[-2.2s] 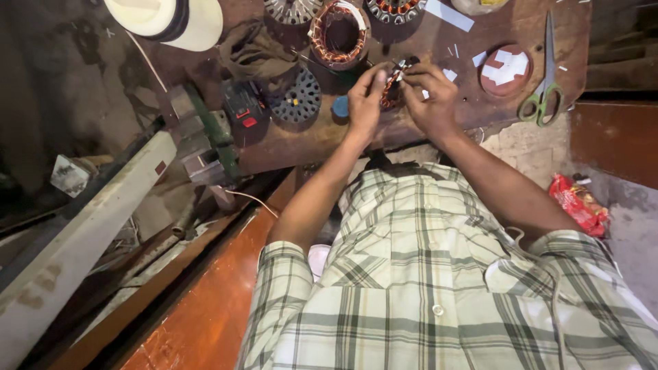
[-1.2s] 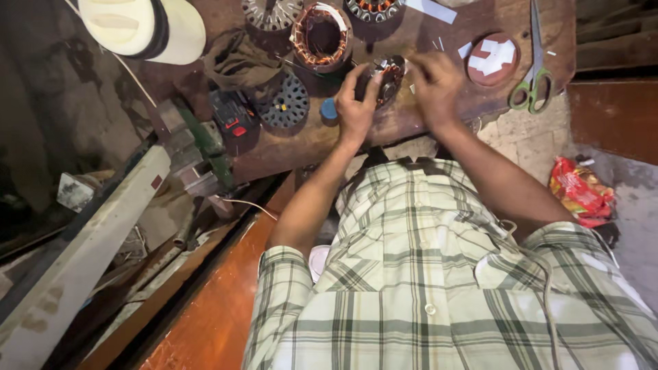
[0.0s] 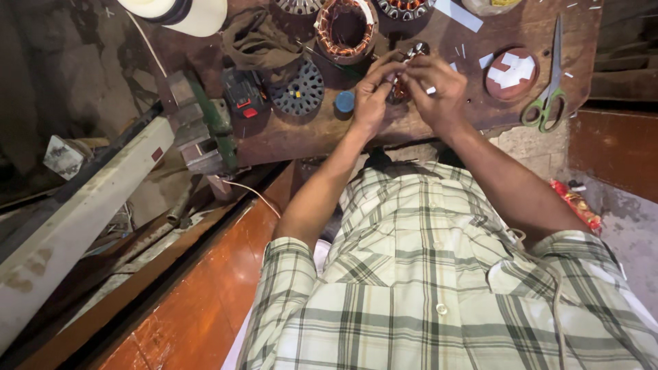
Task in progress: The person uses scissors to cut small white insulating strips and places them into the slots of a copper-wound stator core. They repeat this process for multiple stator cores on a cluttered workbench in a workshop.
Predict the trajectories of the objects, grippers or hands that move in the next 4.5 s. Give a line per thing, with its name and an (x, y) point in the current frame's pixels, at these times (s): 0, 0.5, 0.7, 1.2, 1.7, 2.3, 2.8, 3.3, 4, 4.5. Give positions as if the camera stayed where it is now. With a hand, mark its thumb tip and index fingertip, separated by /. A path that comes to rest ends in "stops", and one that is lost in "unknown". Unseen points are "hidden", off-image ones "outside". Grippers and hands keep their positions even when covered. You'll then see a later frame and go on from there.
left hand: (393, 78)/(402, 67) (392, 73)/(393, 55) (390, 73)/(392, 56) (397, 73)/(389, 62) (391, 72)/(384, 60) (384, 72)/(394, 61) (387, 70)/(392, 55) (384, 73)/(389, 60) (384, 93)/(387, 74) (401, 103)/(390, 66)
right hand: (407, 77)/(409, 70) (402, 70)/(404, 63) (403, 75)/(403, 66) (465, 74)/(459, 50) (458, 61)/(461, 53) (406, 75)/(410, 72) (395, 75)/(399, 68) (398, 80)/(401, 70) (398, 95)/(399, 69) (416, 98)/(418, 78)

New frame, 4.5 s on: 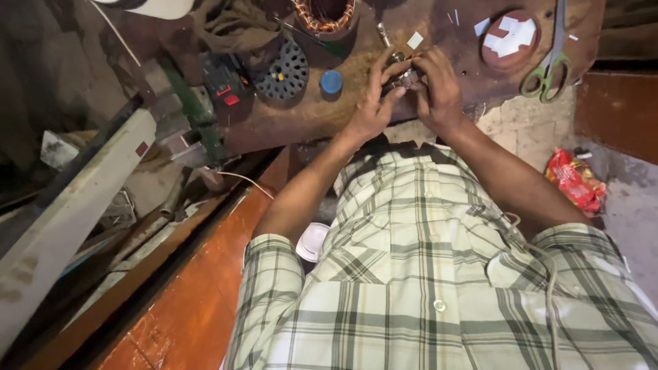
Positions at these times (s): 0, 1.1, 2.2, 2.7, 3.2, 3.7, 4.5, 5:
small copper-wound stator with shaft: (404, 77) (385, 63) (391, 54) (393, 59) (389, 62) (395, 65) (403, 63) (399, 69)
white insulating paper piece: (414, 40) (414, 44) (400, 57) (399, 61) (392, 44) (397, 52) (402, 55) (405, 57)
left hand: (401, 91)/(388, 51) (371, 57)/(366, 41) (381, 58)/(379, 40) (391, 66)/(393, 53) (379, 54)/(384, 36) (380, 54)/(385, 36) (403, 72)/(402, 50) (390, 55)/(390, 40)
right hand: (417, 85)/(418, 64) (416, 54)/(421, 37) (407, 53)/(404, 44) (404, 57)/(404, 50) (397, 42)/(401, 38) (398, 57)/(399, 46) (419, 68)/(427, 56) (410, 65)/(420, 53)

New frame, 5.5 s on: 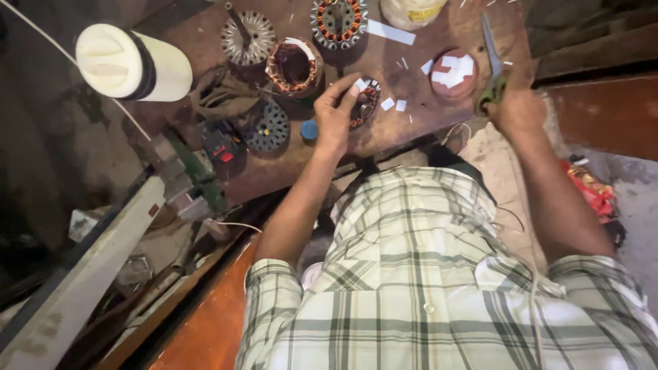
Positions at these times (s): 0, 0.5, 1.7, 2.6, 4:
green-handled scissors: (497, 74) (391, 126) (458, 110) (431, 102) (431, 102)
white insulating paper piece: (360, 84) (367, 91) (372, 80) (398, 94) hidden
left hand: (359, 92)/(360, 81) (364, 97)/(362, 85) (368, 87)/(367, 76) (385, 106)/(385, 98) (351, 88)/(357, 81)
right hand: (491, 104)/(515, 74) (393, 164)/(392, 112) (391, 150)/(392, 91) (403, 110)/(404, 96) (366, 100)/(365, 88)

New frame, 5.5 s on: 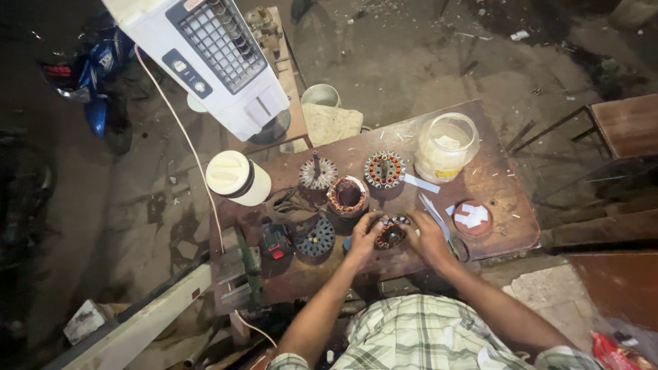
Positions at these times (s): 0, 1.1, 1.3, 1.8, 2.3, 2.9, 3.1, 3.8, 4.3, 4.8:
small copper-wound stator with shaft: (391, 231) (393, 232) (393, 230) (393, 230) (388, 229) (387, 227) (387, 228) (397, 226) (405, 236) (405, 234)
white insulating paper piece: hidden (412, 220) (401, 224) (401, 227) (393, 214) hidden hidden hidden hidden hidden
left hand: (381, 223)/(382, 215) (389, 222)/(384, 211) (400, 229)/(396, 218) (398, 231)/(397, 222) (383, 213)/(387, 208) (384, 213)/(389, 210) (383, 213)/(389, 209) (394, 226)/(394, 217) (404, 243)/(401, 224) (403, 251)/(397, 224)
right hand: (401, 229)/(404, 214) (412, 226)/(412, 216) (407, 224)/(404, 219) (406, 227)/(404, 224) (396, 218)/(398, 215) (393, 216)/(395, 213) (393, 221)/(394, 214) (402, 224)/(405, 208) (416, 241)/(413, 226) (416, 246)/(411, 232)

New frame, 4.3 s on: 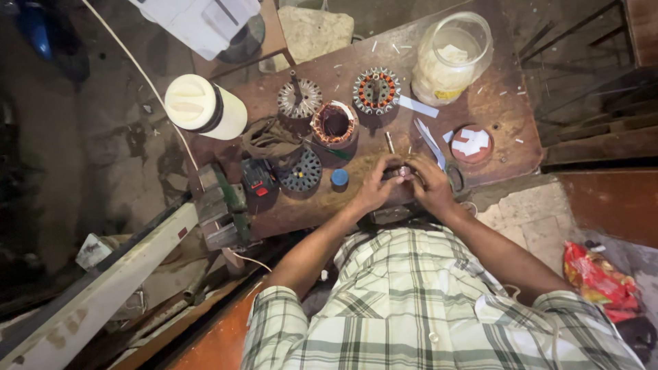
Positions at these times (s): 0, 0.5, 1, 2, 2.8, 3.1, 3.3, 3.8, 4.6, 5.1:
small copper-wound stator with shaft: (401, 172) (401, 169) (399, 170) (388, 161) (392, 159) (382, 160) (383, 161) (390, 157) (385, 155) (382, 154)
white insulating paper piece: hidden hidden hidden (413, 159) (402, 153) (385, 147) (385, 147) hidden hidden hidden
left hand: (400, 179)/(397, 158) (399, 187)/(392, 158) (399, 180)/(396, 159) (383, 159)/(381, 145) (385, 157)/(387, 146) (379, 149)/(381, 139) (379, 150)/(382, 140) (384, 153)/(379, 144) (378, 151)/(370, 145) (376, 154)/(366, 146)
right hand: (412, 176)/(410, 161) (412, 181)/(407, 167) (408, 174)/(407, 159) (414, 161)/(414, 155) (405, 155)/(407, 154) (391, 150)/(393, 148) (389, 146)/(391, 144) (402, 146)/(407, 134) (436, 135)/(440, 131) (461, 131)/(462, 128)

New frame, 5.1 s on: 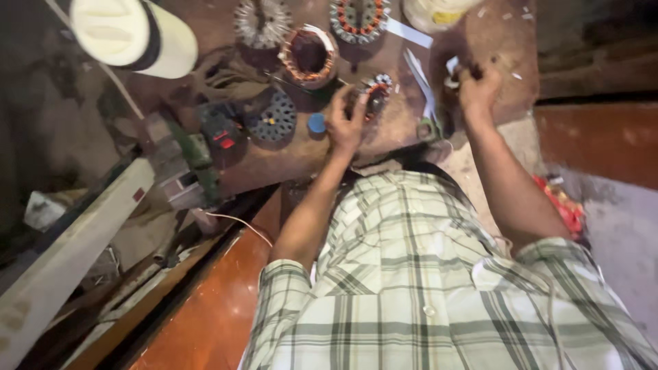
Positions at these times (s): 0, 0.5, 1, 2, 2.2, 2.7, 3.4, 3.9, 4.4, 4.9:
green-handled scissors: (426, 99) (426, 99) (426, 99) (426, 99) (434, 93) (429, 111) (409, 123) (429, 90) stops
white insulating paper piece: hidden hidden hidden (381, 105) (373, 87) (375, 80) (381, 89) (388, 100) (394, 82) (366, 99)
left hand: (363, 95)/(351, 85) (354, 104)/(347, 93) (354, 104)/(345, 94) (383, 105)/(377, 89) (375, 87)/(374, 78) (374, 83)/(374, 74) (377, 92)/(377, 84) (383, 110)/(385, 99) (370, 97)/(370, 84) (357, 97)/(361, 85)
right hand: (459, 67)/(460, 63) (464, 78)/(465, 69) (455, 89)/(459, 78) (402, 108)/(397, 97) (423, 113)/(425, 97) (420, 140)/(428, 102) (388, 156)/(396, 102) (396, 114)/(393, 102) (396, 92)/(397, 89) (371, 110)/(372, 103)

